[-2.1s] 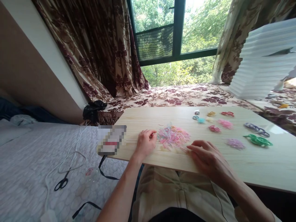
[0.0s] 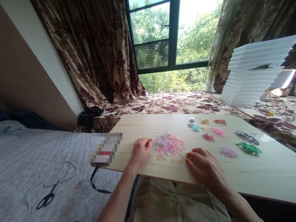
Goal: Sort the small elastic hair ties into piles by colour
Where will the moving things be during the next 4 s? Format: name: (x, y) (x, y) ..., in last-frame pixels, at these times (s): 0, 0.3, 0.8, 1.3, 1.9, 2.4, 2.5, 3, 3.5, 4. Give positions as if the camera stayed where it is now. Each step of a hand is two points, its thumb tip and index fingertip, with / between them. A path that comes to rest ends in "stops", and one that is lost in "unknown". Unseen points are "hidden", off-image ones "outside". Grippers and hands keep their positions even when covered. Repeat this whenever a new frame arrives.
small pink hair tie: (184, 158) (182, 157) (184, 156) (227, 134) hidden hidden hidden hidden hidden hidden
right hand: (188, 157)/(186, 157) (185, 155)/(185, 157) (186, 154)/(187, 161) (228, 132)/(227, 136) (217, 147)/(213, 147) (185, 155)/(176, 156) (184, 156)/(176, 156) (178, 158)/(167, 159) (179, 154)/(169, 153) (182, 156)/(173, 158)

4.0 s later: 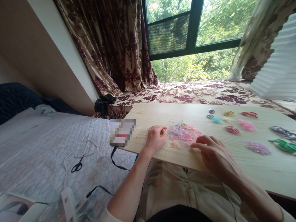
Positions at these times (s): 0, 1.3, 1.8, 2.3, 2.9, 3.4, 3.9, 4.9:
small pale yellow hair tie: hidden (189, 147) (198, 150) (197, 149) (212, 142) (222, 116) hidden hidden
right hand: (201, 147)/(190, 149) (204, 150)/(189, 149) (212, 153)/(201, 152) (200, 149)/(197, 151) (214, 139)/(213, 144) (214, 111)/(220, 114) (221, 127)/(215, 128) (191, 130)/(184, 130)

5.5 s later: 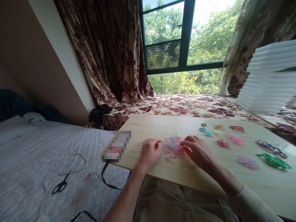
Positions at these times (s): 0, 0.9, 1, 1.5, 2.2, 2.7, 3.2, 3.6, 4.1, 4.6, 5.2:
small pale turquoise hair tie: (180, 144) (203, 166) (203, 167) (202, 168) (210, 130) hidden hidden hidden hidden hidden hidden
left hand: (159, 144)/(162, 143) (159, 144)/(162, 143) (159, 144)/(162, 144) (159, 144)/(162, 143) (159, 144)/(162, 143) (159, 144)/(162, 143) (156, 142)/(160, 139) (155, 141)/(160, 137) (155, 141)/(159, 136) (154, 141)/(156, 134) (155, 141)/(157, 134)
right hand: (184, 145)/(180, 147) (208, 165)/(203, 166) (211, 167)/(206, 167) (206, 166)/(204, 171) (208, 125)/(212, 131) (204, 137)/(202, 139) (198, 156)/(190, 155) (188, 153)/(177, 150) (176, 144)/(166, 145) (165, 142)/(165, 146) (165, 140)/(165, 144)

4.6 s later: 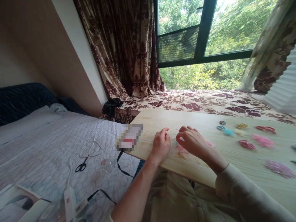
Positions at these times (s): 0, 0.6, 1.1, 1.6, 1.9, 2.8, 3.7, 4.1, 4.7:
small translucent pastel hair tie: (176, 138) (176, 137) (174, 143) (217, 130) (229, 123) hidden hidden hidden hidden
small lilac hair tie: hidden hidden hidden hidden hidden hidden hidden (204, 160) (222, 170)
right hand: (179, 138)/(178, 142) (179, 135)/(178, 140) (177, 140)/(178, 147) (218, 129)/(216, 134) (225, 121)/(226, 120) (209, 146)/(202, 146) (220, 164)/(209, 159) (220, 168)/(204, 161) (236, 178)/(222, 170)

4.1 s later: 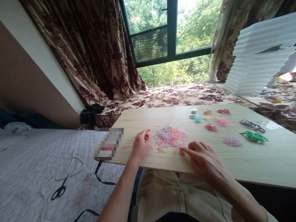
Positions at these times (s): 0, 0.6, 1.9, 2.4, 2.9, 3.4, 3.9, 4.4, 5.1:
small lilac hair tie: (179, 149) (193, 154) (200, 151) (199, 151) (210, 141) (204, 139) (204, 134) (203, 136) (203, 142)
right hand: (192, 153)/(179, 150) (202, 158)/(193, 154) (205, 151)/(199, 149) (201, 146)/(205, 154) (213, 138)/(215, 146) (211, 138)/(210, 144) (208, 134)/(203, 135) (207, 135)/(202, 138) (210, 141)/(203, 141)

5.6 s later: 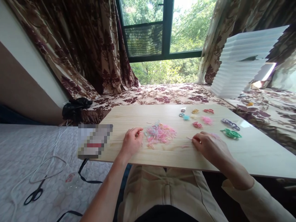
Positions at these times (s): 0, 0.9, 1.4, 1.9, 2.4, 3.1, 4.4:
small pink hair tie: (183, 147) (183, 147) (187, 145) (217, 125) hidden hidden hidden
left hand: (141, 132)/(143, 130) (141, 132)/(143, 130) (141, 132)/(143, 130) (142, 132)/(143, 130) (142, 132)/(143, 130) (151, 138)/(157, 135) (164, 138)/(167, 139)
right hand: (194, 137)/(195, 143) (227, 147)/(225, 150) (189, 143)/(187, 146) (215, 125)/(213, 129) (223, 116)/(220, 119) (180, 143)/(171, 142) (181, 143)/(174, 144)

